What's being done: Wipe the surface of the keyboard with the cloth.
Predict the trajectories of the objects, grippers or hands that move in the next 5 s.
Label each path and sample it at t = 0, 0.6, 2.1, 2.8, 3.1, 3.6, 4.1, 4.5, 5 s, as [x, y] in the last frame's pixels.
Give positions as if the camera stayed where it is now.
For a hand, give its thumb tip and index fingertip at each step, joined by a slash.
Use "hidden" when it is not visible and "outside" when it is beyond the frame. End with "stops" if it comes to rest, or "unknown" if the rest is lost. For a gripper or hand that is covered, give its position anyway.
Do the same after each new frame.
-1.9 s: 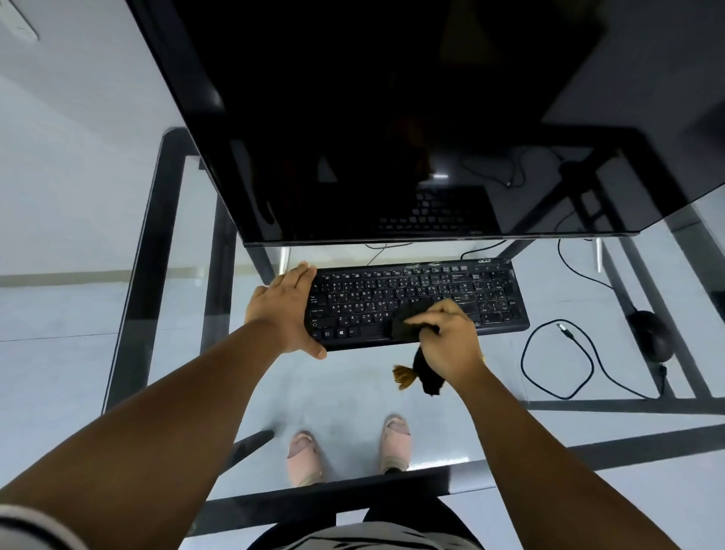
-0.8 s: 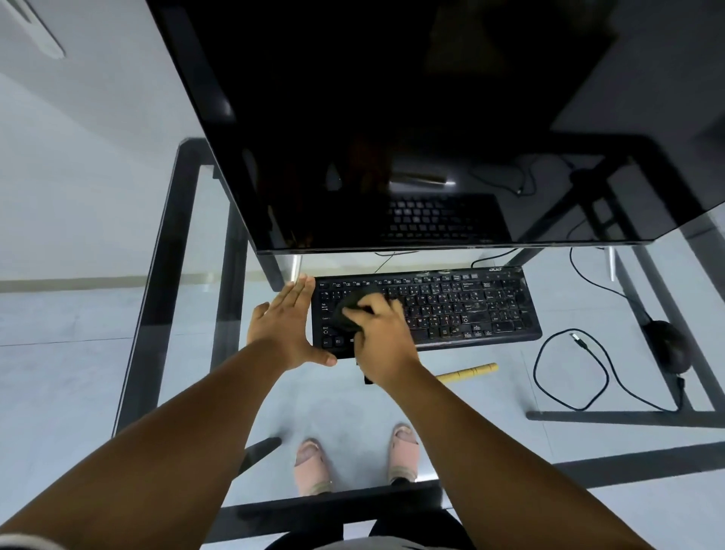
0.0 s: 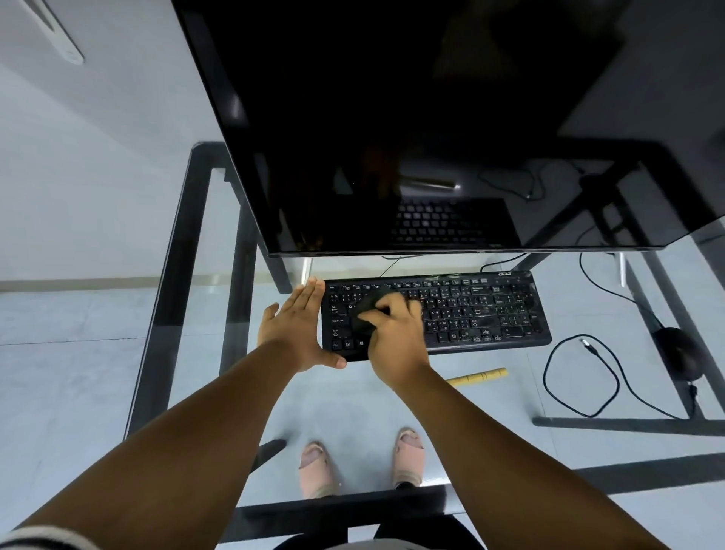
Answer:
dark green cloth: [368, 312] [346, 314] [386, 302] [381, 279] [357, 288] [355, 283] [444, 283] [464, 280] [458, 279]
left hand: [345, 360]/[316, 277] [346, 360]/[316, 277] [342, 362]/[317, 276] [343, 363]/[317, 275] [343, 362]/[309, 278] [342, 360]/[300, 278] [383, 348]/[351, 273] [392, 351]/[373, 268] [394, 351]/[374, 269]
right hand: [384, 334]/[363, 318] [363, 337]/[341, 319] [401, 318]/[381, 299] [396, 303]/[377, 269] [380, 306]/[349, 288] [372, 307]/[346, 283] [455, 305]/[438, 279] [481, 307]/[461, 276] [473, 303]/[455, 274]

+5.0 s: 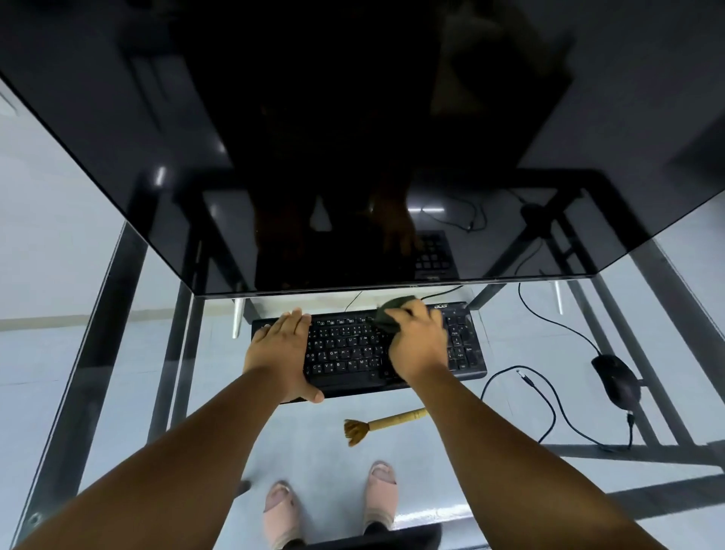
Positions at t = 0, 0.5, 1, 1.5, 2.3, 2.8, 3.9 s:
dark green cloth: [391, 314] [397, 329] [368, 335] [351, 336] [355, 341] [363, 353] [377, 372]
left hand: [324, 391]/[306, 307] [327, 398]/[304, 308] [317, 401]/[295, 308] [308, 401]/[290, 307] [307, 402]/[281, 310] stops
right hand: [406, 338]/[388, 309] [413, 344]/[400, 323] [379, 344]/[371, 325] [369, 351]/[347, 332] [376, 357]/[349, 344] [386, 365]/[355, 363] [407, 387]/[384, 398]

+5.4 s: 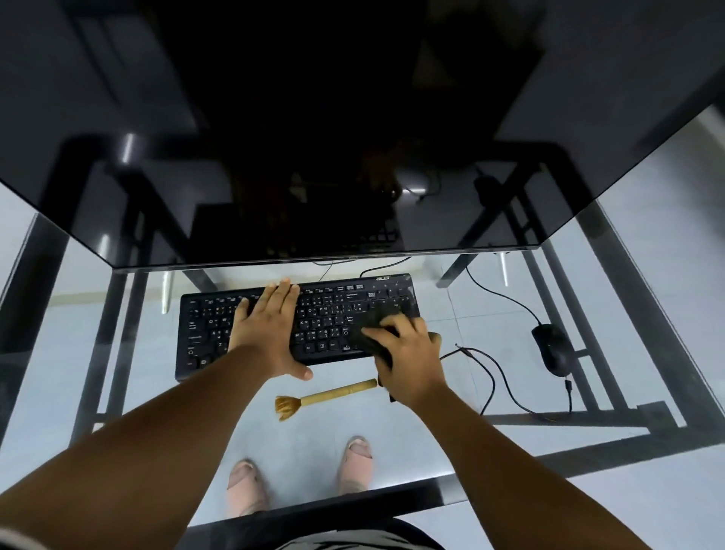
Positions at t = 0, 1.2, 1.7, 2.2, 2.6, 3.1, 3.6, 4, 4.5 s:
dark green cloth: [372, 332] [349, 303] [362, 283] [362, 279] [371, 277] [332, 282] [352, 282] [402, 330] [443, 278]
left hand: [314, 372]/[293, 280] [301, 370]/[279, 277] [299, 369]/[278, 277] [299, 371]/[278, 278] [276, 367]/[248, 278] [266, 372]/[244, 280] [267, 370]/[243, 281] [329, 361]/[305, 275] [328, 361]/[308, 271]
right hand: [379, 355]/[367, 331] [353, 325]/[350, 299] [369, 304]/[361, 280] [375, 305]/[359, 277] [384, 294]/[373, 272] [345, 296]/[333, 277] [369, 301]/[353, 277] [425, 341]/[410, 316] [447, 296]/[451, 264]

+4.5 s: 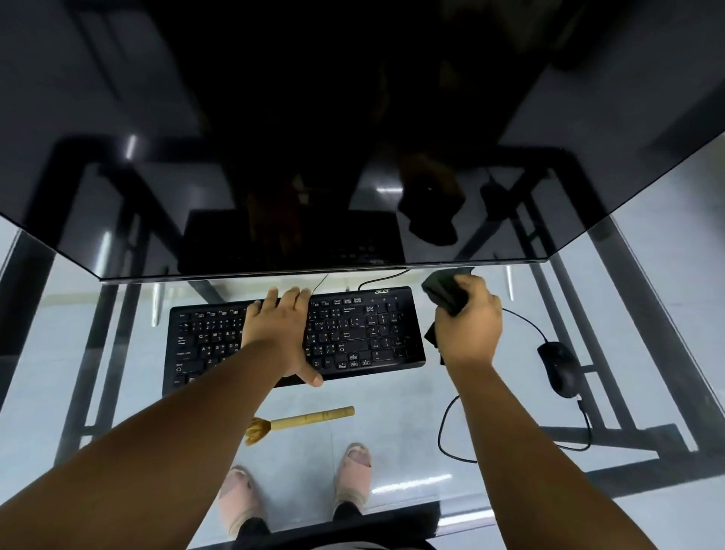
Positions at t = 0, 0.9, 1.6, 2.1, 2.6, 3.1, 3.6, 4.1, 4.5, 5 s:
dark green cloth: [446, 295] [404, 321] [386, 354] [400, 338] [343, 350] [379, 340] [357, 335] [380, 337] [392, 322] [364, 324]
left hand: [323, 380]/[304, 284] [326, 381]/[306, 285] [325, 380]/[306, 286] [324, 382]/[305, 287] [326, 382]/[301, 288] [311, 388]/[293, 290] stops
right hand: [449, 314]/[454, 280] [425, 343]/[406, 319] [400, 372]/[383, 355] [419, 353]/[401, 335] [362, 359]/[344, 344] [397, 345]/[381, 327] [371, 346]/[355, 327] [395, 348]/[378, 330] [409, 326]/[396, 310] [375, 334]/[360, 316]

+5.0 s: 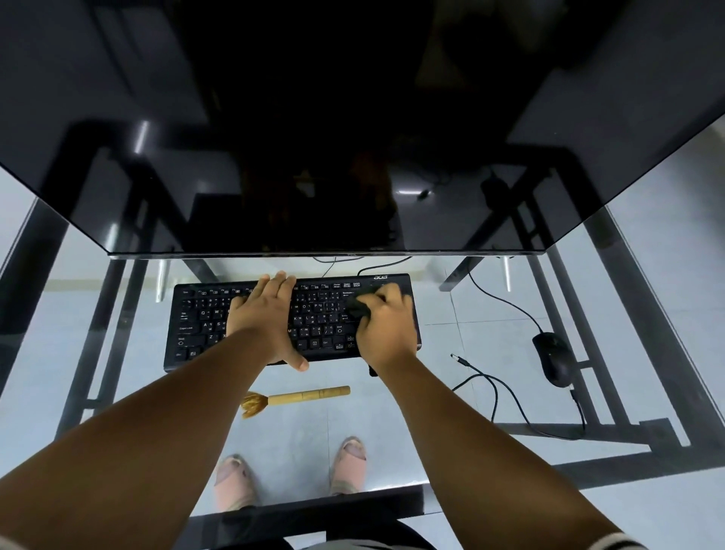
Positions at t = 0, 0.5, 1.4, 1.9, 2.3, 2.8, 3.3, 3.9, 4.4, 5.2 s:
dark green cloth: [361, 306] [338, 307] [381, 333] [380, 322] [369, 339] [315, 341] [237, 348] [228, 352] [235, 356] [219, 330]
left hand: [308, 367]/[290, 271] [309, 366]/[289, 271] [308, 366]/[288, 271] [307, 366]/[288, 271] [307, 366]/[289, 272] [240, 303]/[215, 268] [164, 320]/[174, 290] [160, 351]/[163, 373] [211, 369]/[204, 378] [196, 307]/[208, 295]
right hand: [372, 315]/[358, 299] [352, 313]/[337, 297] [399, 347]/[385, 328] [407, 333]/[380, 324] [391, 356]/[369, 360] [336, 360]/[313, 360] [262, 365]/[235, 369] [250, 336]/[256, 322] [256, 351]/[263, 345] [242, 325]/[240, 307]

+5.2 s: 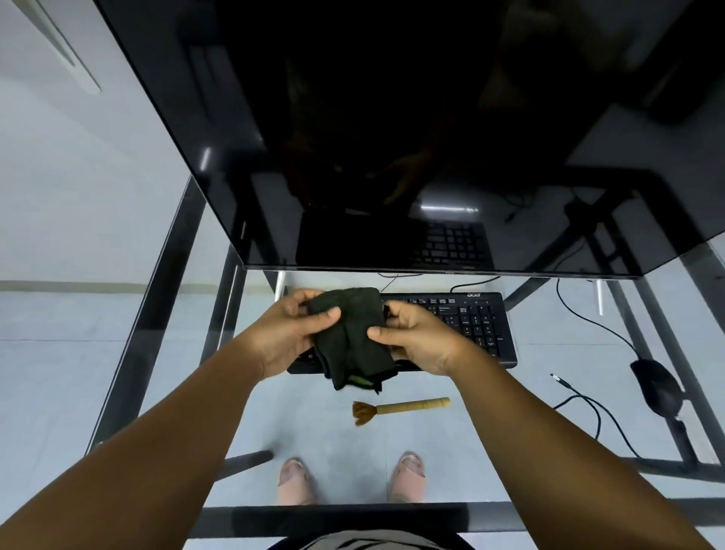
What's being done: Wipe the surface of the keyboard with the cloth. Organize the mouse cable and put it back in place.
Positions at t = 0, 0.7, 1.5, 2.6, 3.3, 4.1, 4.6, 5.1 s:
black keyboard: [401, 332] [401, 332] [401, 332] [399, 329] [395, 298] stops
dark green cloth: [352, 337] [344, 425] [346, 434] [356, 418] stops
small wooden brush: [401, 407] [396, 412] [399, 427] stops
black wired mouse: [657, 388] [657, 388] [657, 388] [657, 388] [657, 388] [657, 388] [656, 378] [627, 353]
left hand: [337, 315]/[339, 305] [347, 423]/[343, 367] [348, 429]/[330, 375] [295, 342]/[305, 348] [297, 304]/[303, 311] [382, 311]/[360, 280] [502, 330]/[480, 294] [495, 325]/[471, 290]
right hand: [368, 333]/[361, 317] [401, 419]/[400, 402] [388, 427]/[409, 419] [509, 334]/[502, 338] [498, 303]/[490, 304] [529, 306]/[537, 294] [638, 371]/[660, 343] [613, 357]/[638, 350]

